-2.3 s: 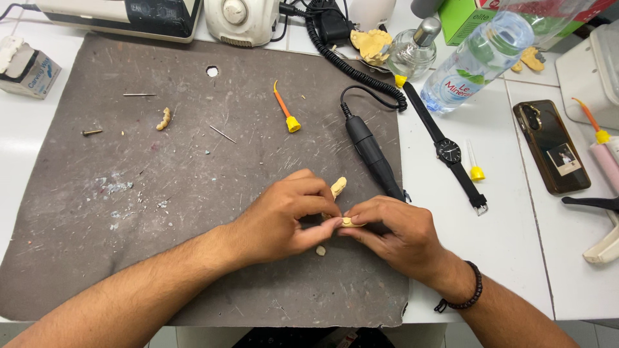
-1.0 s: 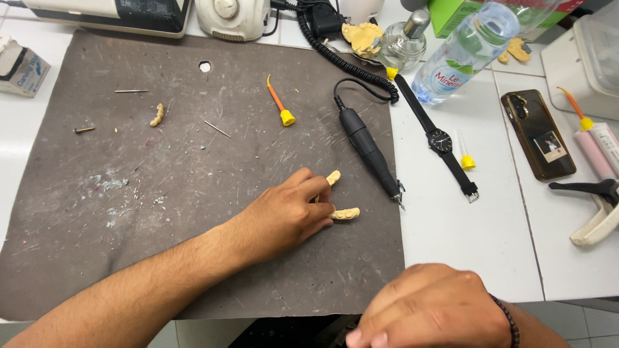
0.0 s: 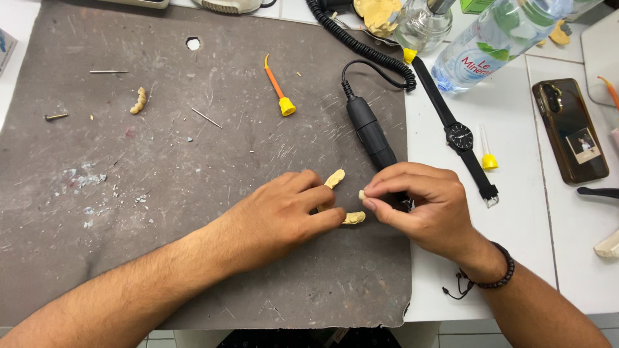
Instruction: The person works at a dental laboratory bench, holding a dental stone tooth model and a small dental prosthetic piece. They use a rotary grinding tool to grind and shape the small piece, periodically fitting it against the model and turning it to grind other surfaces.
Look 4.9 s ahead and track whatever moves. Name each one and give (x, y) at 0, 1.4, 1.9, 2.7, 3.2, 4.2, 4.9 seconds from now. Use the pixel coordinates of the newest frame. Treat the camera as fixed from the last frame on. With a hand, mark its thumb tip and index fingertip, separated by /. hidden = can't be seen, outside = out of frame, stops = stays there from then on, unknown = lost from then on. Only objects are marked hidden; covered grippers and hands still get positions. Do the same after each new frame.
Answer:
small ivory dental crown: (362, 194) (353, 226) (361, 225) (340, 225) (343, 225) hidden (382, 181)
yellow horseshoe-shaped dental stone model: (332, 202) (331, 207) (331, 208) (328, 206) (329, 207) (331, 203) (330, 189)
left hand: (318, 228)/(333, 216) (317, 236)/(332, 227) (312, 241)/(325, 228) (316, 248)/(316, 240) (319, 245)/(321, 235) (319, 228)/(324, 216) (322, 217)/(324, 202)
right hand: (368, 204)/(369, 193) (354, 232)/(352, 214) (363, 228)/(368, 210) (349, 233)/(348, 224) (351, 240)/(354, 224) (367, 181)/(362, 166) (386, 192)/(387, 183)

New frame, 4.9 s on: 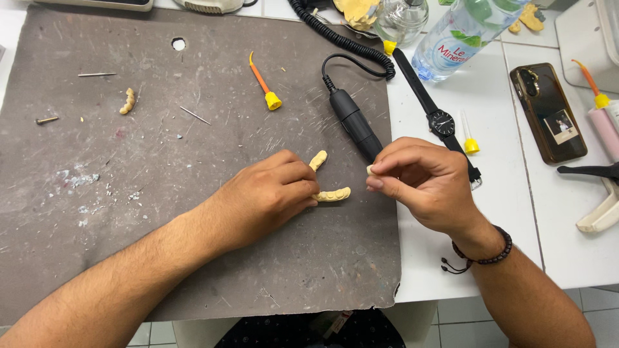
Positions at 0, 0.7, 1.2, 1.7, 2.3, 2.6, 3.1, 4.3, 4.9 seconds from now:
small ivory dental crown: (370, 170) (368, 181) (350, 183) (332, 200) (328, 201) (329, 202) (338, 200) (330, 205) (345, 196)
left hand: (314, 209)/(316, 194) (315, 210)/(316, 195) (308, 212)/(318, 202) (309, 212)/(320, 201) (309, 212)/(323, 199) (307, 213)/(317, 201) (307, 215)/(317, 201) (306, 220)/(314, 210) (313, 211)/(310, 203)
right hand: (375, 182)/(376, 172) (366, 189)/(371, 181) (357, 193)/(355, 182) (339, 207)/(338, 198) (334, 210)/(335, 199) (335, 208)/(335, 197) (339, 211)/(340, 187) (337, 213)/(338, 200) (352, 203)/(352, 194)

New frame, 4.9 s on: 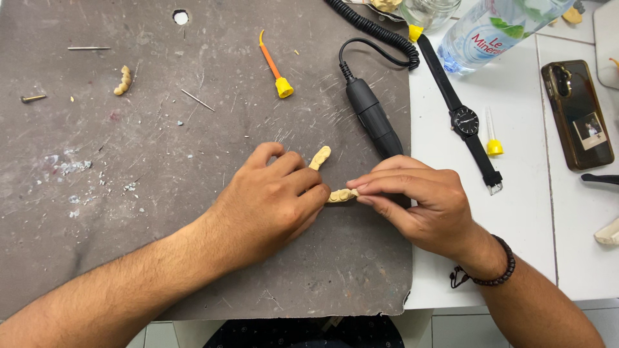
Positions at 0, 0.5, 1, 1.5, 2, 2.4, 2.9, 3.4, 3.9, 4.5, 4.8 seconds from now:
small ivory dental crown: (354, 192) (358, 211) (357, 226) (360, 227) (359, 219) (345, 181) (353, 198) (352, 224) (361, 245) stops
black rotary grinding handpiece: (375, 121) (375, 121) (375, 121) (375, 121) (375, 121) (381, 139) (437, 189) (421, 193) (432, 209) stops
left hand: (319, 206)/(316, 198) (352, 228)/(363, 201) (349, 241)/(363, 213) (350, 242)/(361, 220) (352, 234)/(355, 213) (341, 193)/(342, 173) (346, 209)/(349, 189) (347, 235)/(351, 215) (352, 256)/(356, 238) stops
right hand: (361, 200)/(361, 191) (374, 210)/(381, 193) (376, 225)/(387, 213) (373, 224)/(380, 214) (370, 218)/(373, 198) (398, 146)/(368, 144) (402, 180)/(427, 154) (376, 207)/(382, 189) (337, 273)/(397, 235) (339, 274)/(402, 244) (339, 275)/(403, 242)

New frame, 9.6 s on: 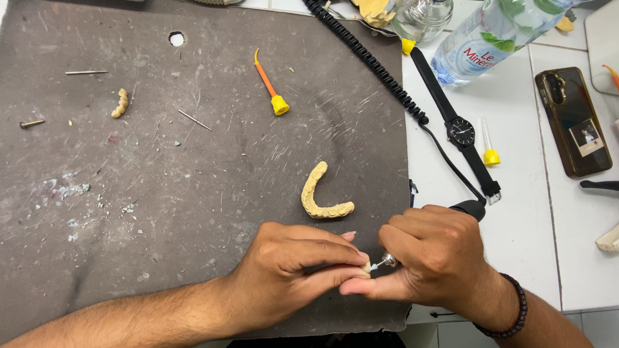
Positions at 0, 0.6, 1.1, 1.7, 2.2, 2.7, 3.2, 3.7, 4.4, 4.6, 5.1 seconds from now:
small ivory dental crown: (366, 264) (367, 266) (366, 266) (366, 264) (366, 266) (366, 266) (366, 262) (366, 261) (369, 255) (362, 238) (356, 244)
black rotary grinding handpiece: (432, 232) (435, 232) (435, 232) (434, 232) (434, 232) (435, 233) (434, 233) (434, 232) (435, 239) (435, 244) (425, 251)
left hand: (353, 274)/(359, 260) (354, 275)/(358, 259) (355, 276)/(358, 260) (355, 273)/(357, 257) (355, 275)/(358, 259) (354, 275)/(358, 262) (354, 271)/(357, 256) (354, 271)/(357, 256) (354, 265)/(361, 249) (348, 238)/(368, 234) (349, 241)/(368, 242)
right hand: (342, 294)/(405, 259) (344, 297)/(407, 259) (343, 295)/(408, 260) (344, 295)/(405, 259) (344, 297)/(406, 259) (345, 297)/(407, 262) (345, 290)/(404, 256) (346, 289)/(404, 258) (360, 281)/(403, 249) (370, 248)/(383, 226) (362, 255)/(367, 237)

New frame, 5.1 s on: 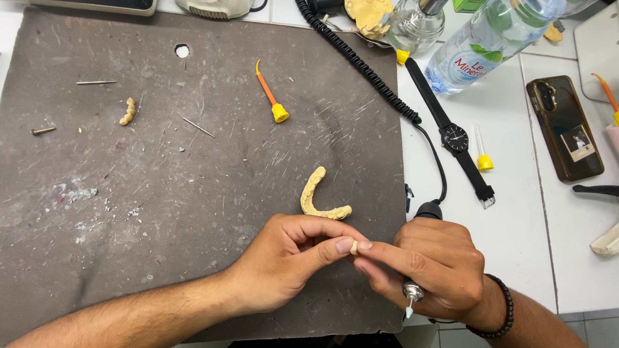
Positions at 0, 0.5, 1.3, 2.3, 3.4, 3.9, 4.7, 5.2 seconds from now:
small ivory dental crown: (354, 247) (356, 252) (305, 158) hidden (365, 197) (343, 220) (341, 222) (336, 222)
black rotary grinding handpiece: (421, 253) (422, 253) (407, 195) stops
left hand: (348, 244)/(366, 246) (350, 251)/(366, 248) (305, 167)/(308, 150) (324, 229)/(325, 220) (318, 241)/(327, 211) (323, 235)/(320, 217) (323, 236)/(318, 218) (322, 237)/(315, 220)
right hand: (361, 259)/(365, 240) (361, 260)/(367, 237) (385, 216)/(369, 204) (370, 216)/(361, 208) (364, 210)/(364, 191) (347, 229)/(345, 212) (344, 232)/(345, 210) (341, 233)/(345, 217)

